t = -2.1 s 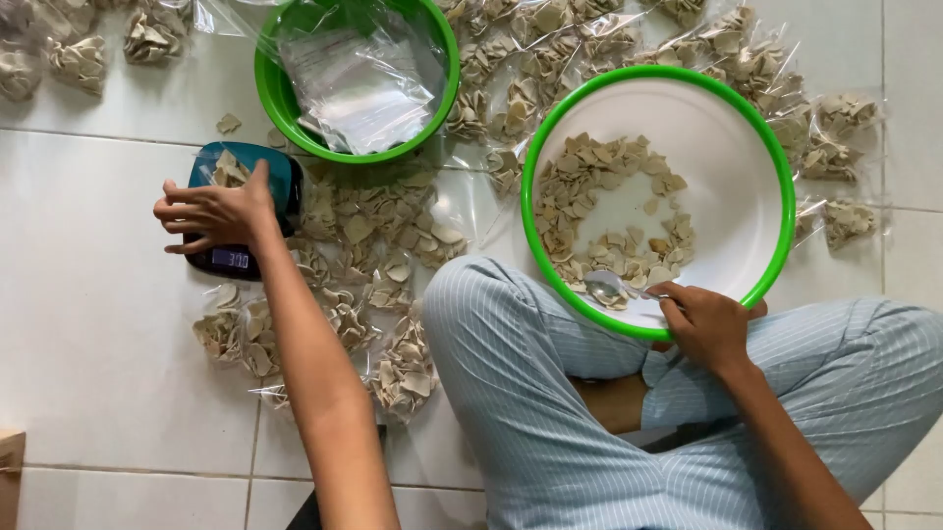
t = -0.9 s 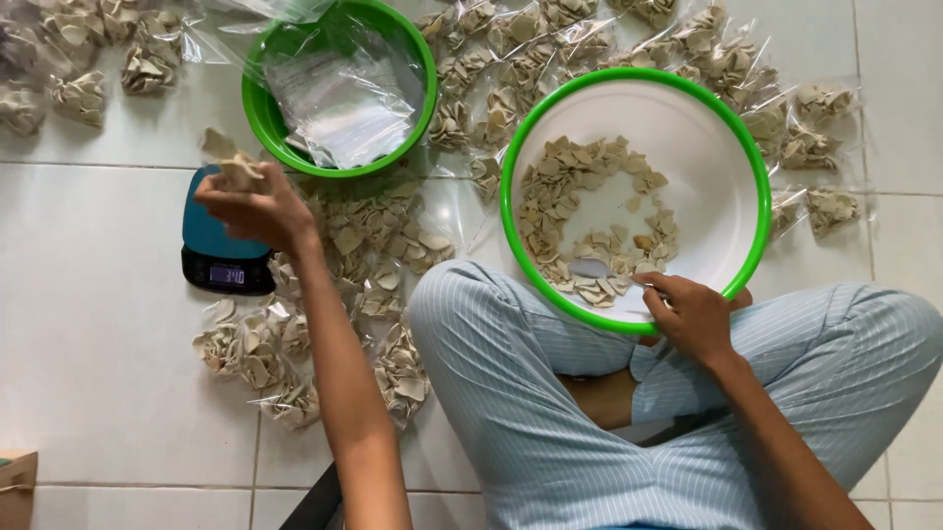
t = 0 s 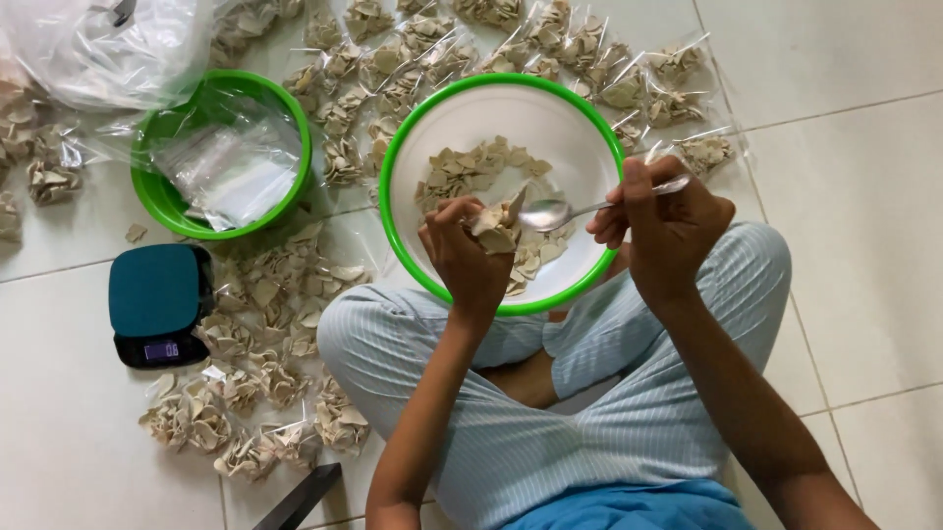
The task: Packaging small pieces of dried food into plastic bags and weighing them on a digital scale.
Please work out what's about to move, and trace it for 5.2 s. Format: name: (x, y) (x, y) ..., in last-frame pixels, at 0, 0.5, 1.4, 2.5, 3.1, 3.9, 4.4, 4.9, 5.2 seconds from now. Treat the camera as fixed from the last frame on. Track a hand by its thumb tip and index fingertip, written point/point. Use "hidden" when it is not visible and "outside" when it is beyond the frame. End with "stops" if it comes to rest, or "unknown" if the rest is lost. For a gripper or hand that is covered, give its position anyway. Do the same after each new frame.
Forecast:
metal spoon: (589, 208) (577, 224) (573, 231) (568, 242) (559, 237) stops
small clear bag of dried chips: (497, 224) (524, 236) (414, 211) (336, 178) (145, 283) (157, 294) (170, 270) (173, 284) (179, 250)
left hand: (511, 214)/(474, 215) (538, 222)/(507, 222) (444, 210)/(396, 207) (342, 195)/(323, 190) (167, 290)/(129, 278) (192, 248)/(134, 215) (187, 259)/(181, 261) (143, 306)/(151, 298) (166, 246)/(166, 224)
right hand: (633, 161)/(616, 200) (584, 186)/(579, 225) (577, 234)/(575, 239) (571, 226)/(572, 235) (567, 223)/(569, 235) stops

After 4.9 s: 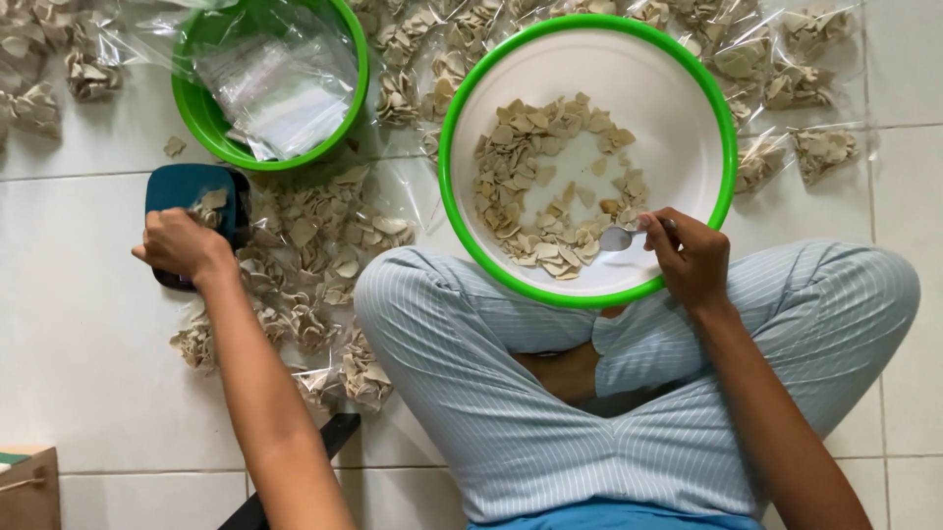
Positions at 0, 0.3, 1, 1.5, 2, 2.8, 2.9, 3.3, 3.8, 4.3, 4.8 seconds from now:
metal spoon: (634, 234) (635, 234) (635, 235) (634, 237) (676, 247) hidden hidden hidden hidden hidden (614, 210)
small clear bag of dried chips: (206, 211) (214, 181) (403, 105) (407, 125) stops
small clear plastic bag: hidden hidden hidden (395, 207) (472, 216) (602, 291) (618, 316) (606, 307) (565, 291) (531, 244) (506, 219)
left hand: (175, 230)/(183, 222) (199, 175)/(201, 151) (410, 110)/(410, 112) (418, 193)/(413, 190) (471, 209)/(475, 201) (586, 276)/(592, 273) (582, 271)/(589, 270) (589, 272)/(600, 268) (485, 258)/(550, 249) (477, 197)/(496, 216) (473, 196)/(485, 208)
right hand: (644, 218)/(643, 229) (645, 219)/(646, 231) (645, 216)/(644, 230) (648, 217)/(645, 232) (719, 221)/(677, 237) (612, 302)/(618, 298) (658, 310)/(629, 314) (663, 330)/(583, 293) (576, 346)/(543, 288) (597, 305)/(555, 295) (615, 203)/(616, 199)

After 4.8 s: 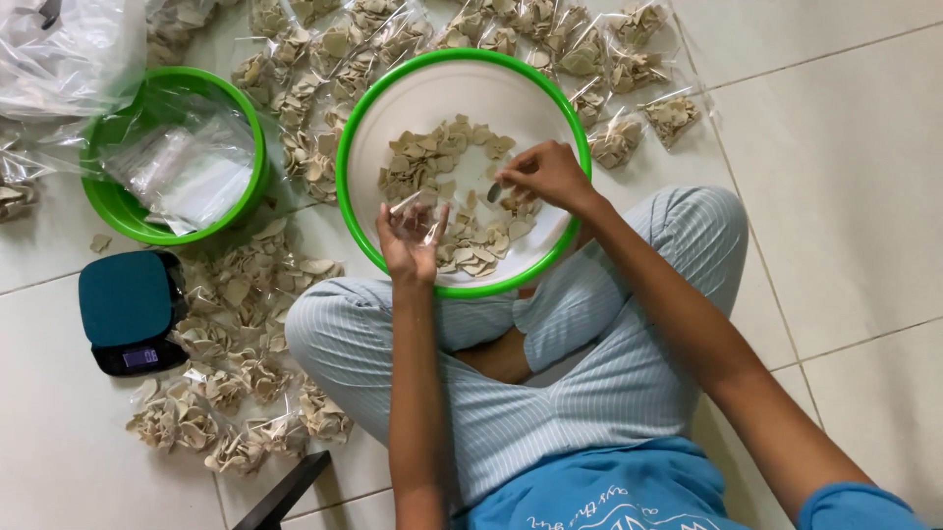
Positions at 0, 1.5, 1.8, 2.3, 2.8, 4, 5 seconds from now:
metal spoon: (502, 185) (512, 213) (450, 176) (499, 185) (507, 238) (492, 219) (450, 186)
right hand: (500, 179)/(502, 176) (525, 196)/(520, 203) (472, 165)/(458, 168) (525, 187)/(514, 183) (517, 240)/(502, 243) (520, 222)/(507, 210) (486, 186)/(483, 181)

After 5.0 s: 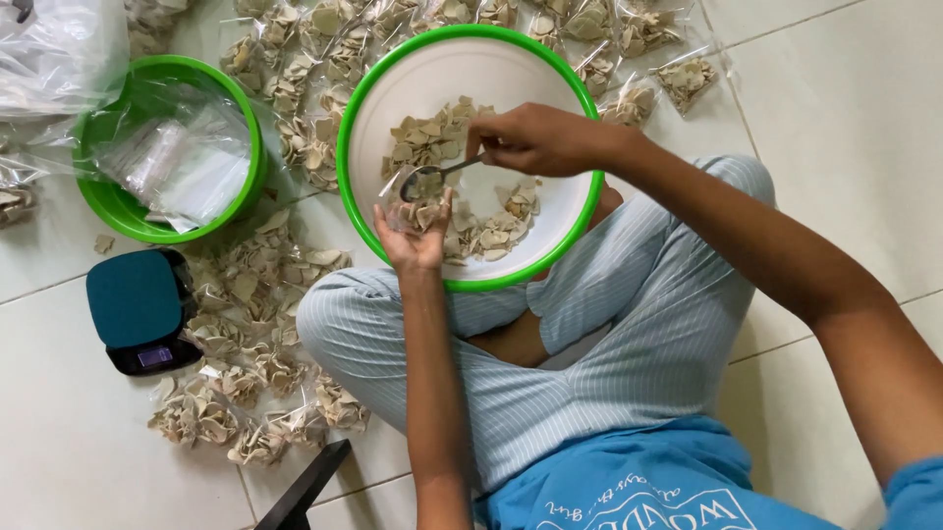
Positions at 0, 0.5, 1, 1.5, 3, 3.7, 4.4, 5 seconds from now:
metal spoon: (449, 169) (497, 179) (487, 238) (480, 166) (452, 190) (428, 112) (483, 156) (466, 213)
small clear plastic bag: (414, 205) (412, 191) (401, 184) (412, 185) (361, 186) (405, 160) (365, 157) (355, 156)
left hand: (378, 193)/(400, 211) (374, 207)/(395, 196) (356, 212)/(371, 197) (368, 207)/(396, 178) (348, 223)/(347, 174) (395, 189)/(388, 161) (355, 183)/(349, 152) (347, 184)/(345, 156)
right hand: (487, 168)/(484, 162) (514, 179)/(513, 177) (504, 241)/(489, 232) (511, 152)/(504, 160) (471, 190)/(464, 190) (478, 116)/(463, 110) (510, 162)/(499, 148) (480, 213)/(472, 217)

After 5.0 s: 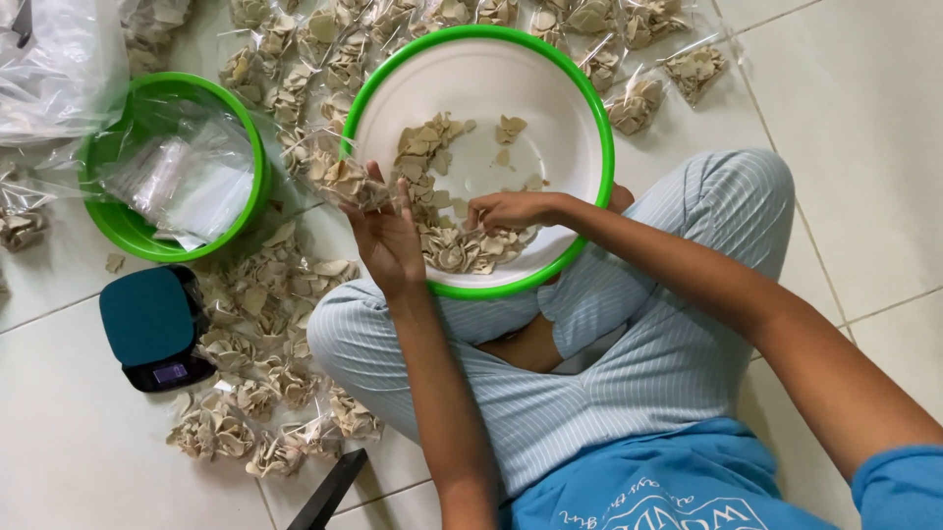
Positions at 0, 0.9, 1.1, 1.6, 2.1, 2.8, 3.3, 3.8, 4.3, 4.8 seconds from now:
metal spoon: (467, 227) (406, 116) (423, 76) (479, 234) (495, 204) (465, 118) (507, 96) (530, 220) (522, 234) (525, 236)
small clear plastic bag: (349, 178) (394, 169) (387, 169) (372, 169) (371, 177) (419, 160) (413, 169) (193, 272) (139, 318) (149, 311)
left hand: (343, 207)/(339, 178) (401, 198)/(372, 168) (396, 206)/(356, 176) (391, 188)/(359, 180) (397, 189)/(350, 182) (437, 191)/(400, 161) (428, 193)/(389, 162) (220, 280)/(166, 284) (138, 320)/(119, 323) (142, 316)/(119, 333)
right hand: (482, 226)/(473, 230) (458, 96)/(443, 101) (478, 65)/(465, 73) (491, 238)/(477, 226) (512, 190)/(506, 195) (499, 98)/(488, 110) (551, 81)/(537, 92) (556, 220)/(557, 215) (555, 227)/(544, 226) (554, 228)/(544, 225)

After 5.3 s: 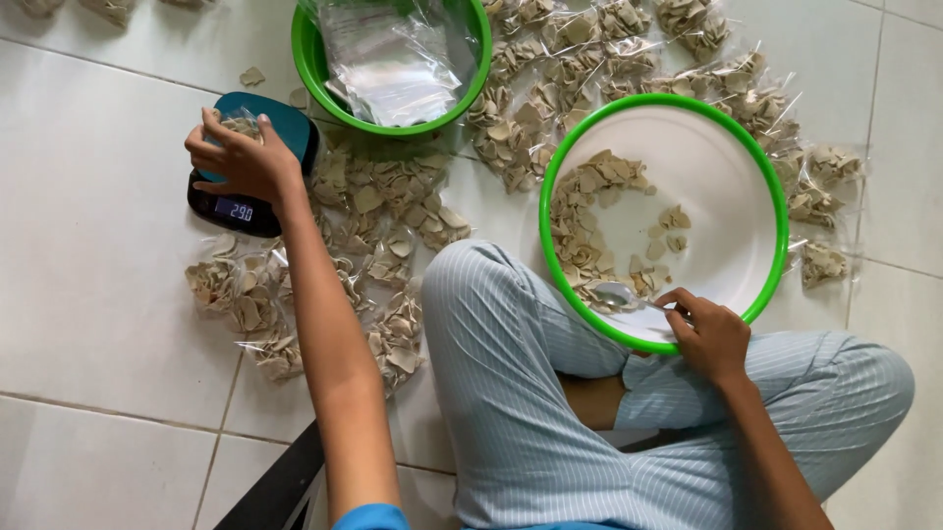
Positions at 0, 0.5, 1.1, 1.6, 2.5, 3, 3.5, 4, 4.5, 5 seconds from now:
metal spoon: (642, 302) (659, 279) (646, 279) (641, 279) (641, 280) (640, 280) (640, 276) (642, 279) (660, 264) (625, 270)
small clear plastic bag: (239, 130) (235, 133) (254, 146) (257, 147) (243, 143) (239, 134) (324, 96) (433, 167) (616, 215) (635, 252)
left hand: (256, 121)/(205, 116) (262, 119)/(183, 134) (269, 110)/(215, 123) (263, 116)/(232, 125) (290, 150)/(225, 158) (276, 155)/(222, 146) (358, 97)/(294, 102) (486, 142)/(392, 160) (632, 233)/(595, 203) (656, 274)/(625, 240)
right hand: (670, 312)/(661, 305) (697, 289)/(681, 284) (669, 299)/(667, 285) (666, 298)/(662, 284) (663, 299)/(662, 290) (663, 299)/(662, 290) (663, 296)/(662, 287) (662, 298)/(663, 288) (680, 269)/(674, 270) (642, 270)/(634, 269)

